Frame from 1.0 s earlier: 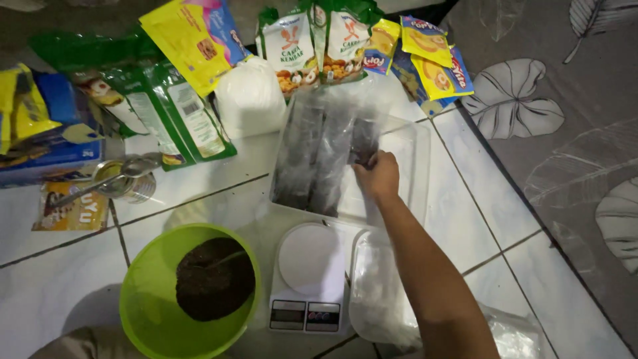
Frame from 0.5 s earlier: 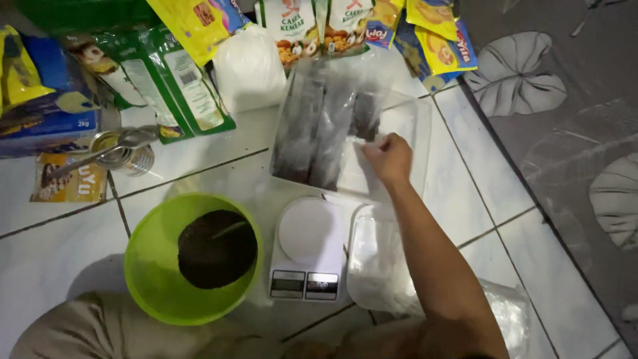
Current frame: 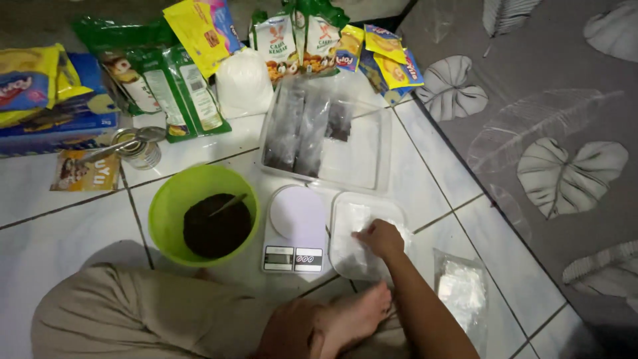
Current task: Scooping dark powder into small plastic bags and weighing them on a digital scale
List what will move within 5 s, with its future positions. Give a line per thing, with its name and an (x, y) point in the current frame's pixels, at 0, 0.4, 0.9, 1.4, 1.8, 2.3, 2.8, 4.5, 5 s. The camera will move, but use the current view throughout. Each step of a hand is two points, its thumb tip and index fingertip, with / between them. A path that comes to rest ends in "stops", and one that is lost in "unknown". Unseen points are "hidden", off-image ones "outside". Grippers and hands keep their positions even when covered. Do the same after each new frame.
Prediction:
small clear plastic bag: hidden (366, 244) (305, 297) (292, 282) (289, 283) (295, 288) (296, 279) (126, 239) (135, 225)
right hand: (356, 237)/(370, 238) (375, 235)/(374, 241) (314, 295)/(308, 279) (303, 293)/(300, 273) (298, 287)/(301, 259) (305, 284)/(303, 285) (308, 264)/(313, 289) (251, 228)/(239, 220) (238, 211)/(244, 214)

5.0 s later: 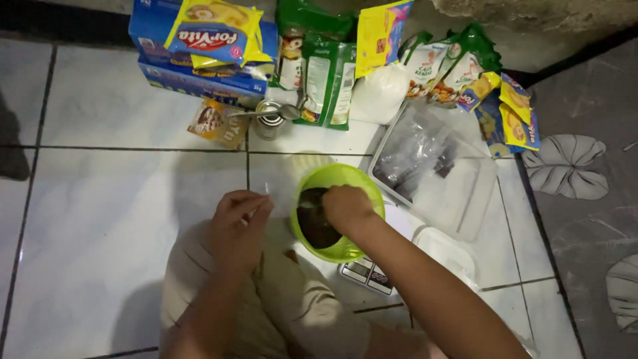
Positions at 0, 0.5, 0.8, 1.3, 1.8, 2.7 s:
small clear plastic bag: (277, 197) (284, 197) (284, 199) (300, 212) (320, 218) (313, 216)
metal scooping spoon: (319, 204) (317, 209) (320, 214) (337, 212) (375, 209) (367, 197)
left hand: (268, 200)/(264, 196) (275, 203)/(273, 197) (276, 205)/(273, 198) (283, 212)/(283, 208) (301, 219)/(305, 214) (292, 221)/(293, 215)
right hand: (335, 207)/(337, 212) (320, 216)/(325, 219) (321, 217)/(327, 220) (348, 216)/(340, 217) (394, 213)/(384, 215) (389, 214)/(382, 213)

